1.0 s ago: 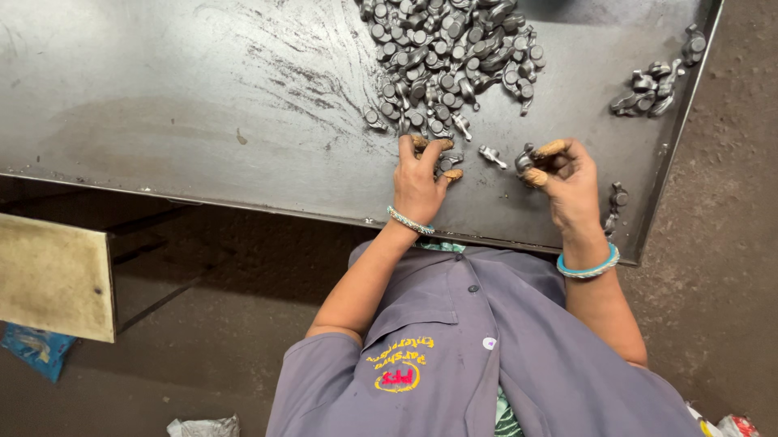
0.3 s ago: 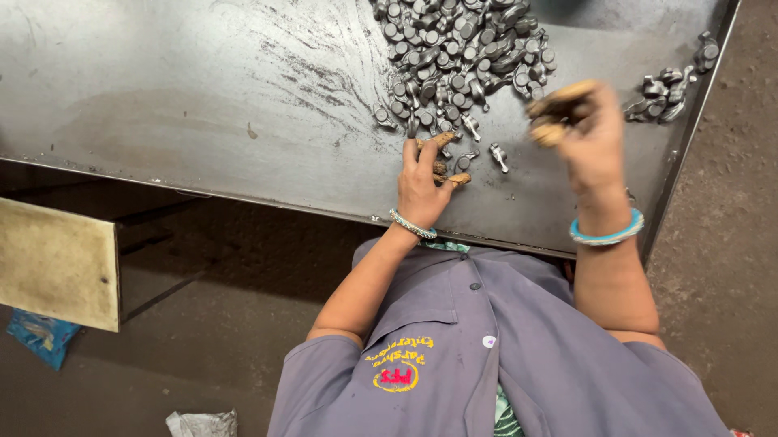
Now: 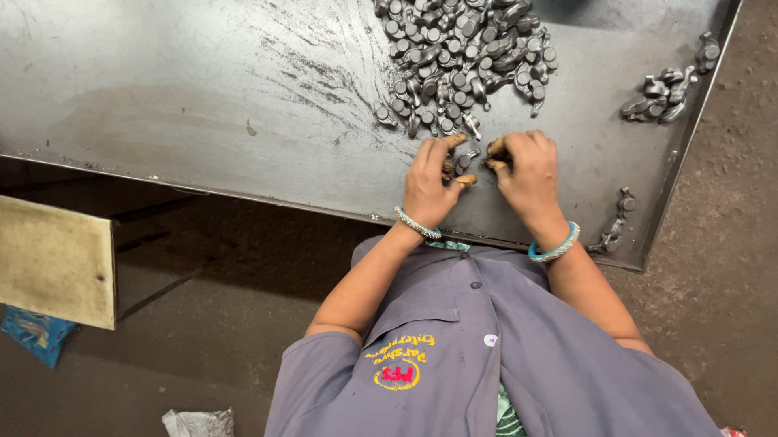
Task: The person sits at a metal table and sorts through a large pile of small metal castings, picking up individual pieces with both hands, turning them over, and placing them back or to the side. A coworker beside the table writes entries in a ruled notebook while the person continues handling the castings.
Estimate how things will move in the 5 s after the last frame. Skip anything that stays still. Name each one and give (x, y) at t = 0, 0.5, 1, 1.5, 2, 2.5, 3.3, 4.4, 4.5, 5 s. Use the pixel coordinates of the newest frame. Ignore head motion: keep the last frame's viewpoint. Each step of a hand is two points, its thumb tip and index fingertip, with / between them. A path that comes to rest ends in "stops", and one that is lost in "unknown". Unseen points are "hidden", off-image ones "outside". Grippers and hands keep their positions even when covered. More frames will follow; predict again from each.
small grey metal casting: (464, 160) (464, 160) (464, 160) (482, 156) (513, 169) hidden hidden hidden hidden hidden
small grey metal casting: (472, 125) (472, 125) (472, 125) (472, 125) (472, 125) (517, 122) (498, 182) hidden hidden hidden
small grey metal casting: hidden hidden hidden hidden hidden hidden (491, 113) (491, 113) (491, 113) (513, 134)
left hand: (467, 178)/(456, 142) (486, 181)/(479, 162) (417, 136)/(379, 94) (412, 151)/(390, 112) (458, 170)/(435, 133) (464, 173)/(444, 137) (454, 165)/(441, 139) (454, 171)/(441, 141) (452, 172)/(437, 138) (457, 167)/(434, 123)
right hand: (492, 163)/(498, 150) (508, 167)/(506, 154) (545, 104)/(559, 91) (473, 167)/(490, 151) (525, 167)/(518, 152) (526, 140)/(508, 102) (501, 188)/(494, 173) (540, 109)/(555, 88) (508, 113)/(529, 86) (519, 141)/(530, 121)

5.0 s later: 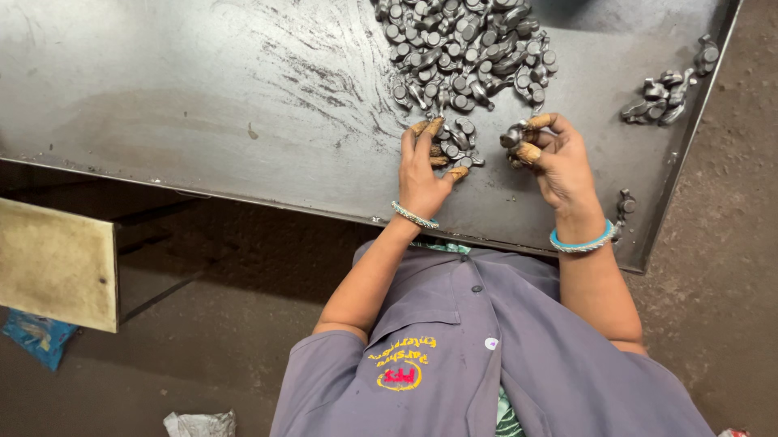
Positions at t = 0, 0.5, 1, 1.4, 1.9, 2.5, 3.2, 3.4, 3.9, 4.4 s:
small grey metal casting: (513, 136) (489, 169) hidden hidden hidden hidden hidden hidden hidden hidden
small grey metal casting: (467, 129) (467, 129) (493, 143) (515, 154) (521, 148) hidden hidden hidden hidden hidden
small grey metal casting: hidden hidden hidden hidden hidden hidden (527, 149) (500, 174) hidden hidden
left hand: (458, 170)/(435, 126) (460, 171)/(434, 128) (452, 174)/(423, 127) (460, 171)/(435, 120) (458, 172)/(435, 129) (448, 170)/(432, 125) (465, 169)/(448, 130) (460, 168)/(445, 130) (445, 169)/(435, 134) (474, 173)/(472, 156)
right hand: (519, 144)/(531, 124) (494, 170)/(493, 157) (492, 148)/(466, 123) (519, 163)/(525, 139) (550, 149)/(531, 141) (460, 140)/(467, 120) (542, 151)/(529, 134) (509, 177)/(503, 161) (480, 156)/(480, 142) (508, 150)/(507, 147)

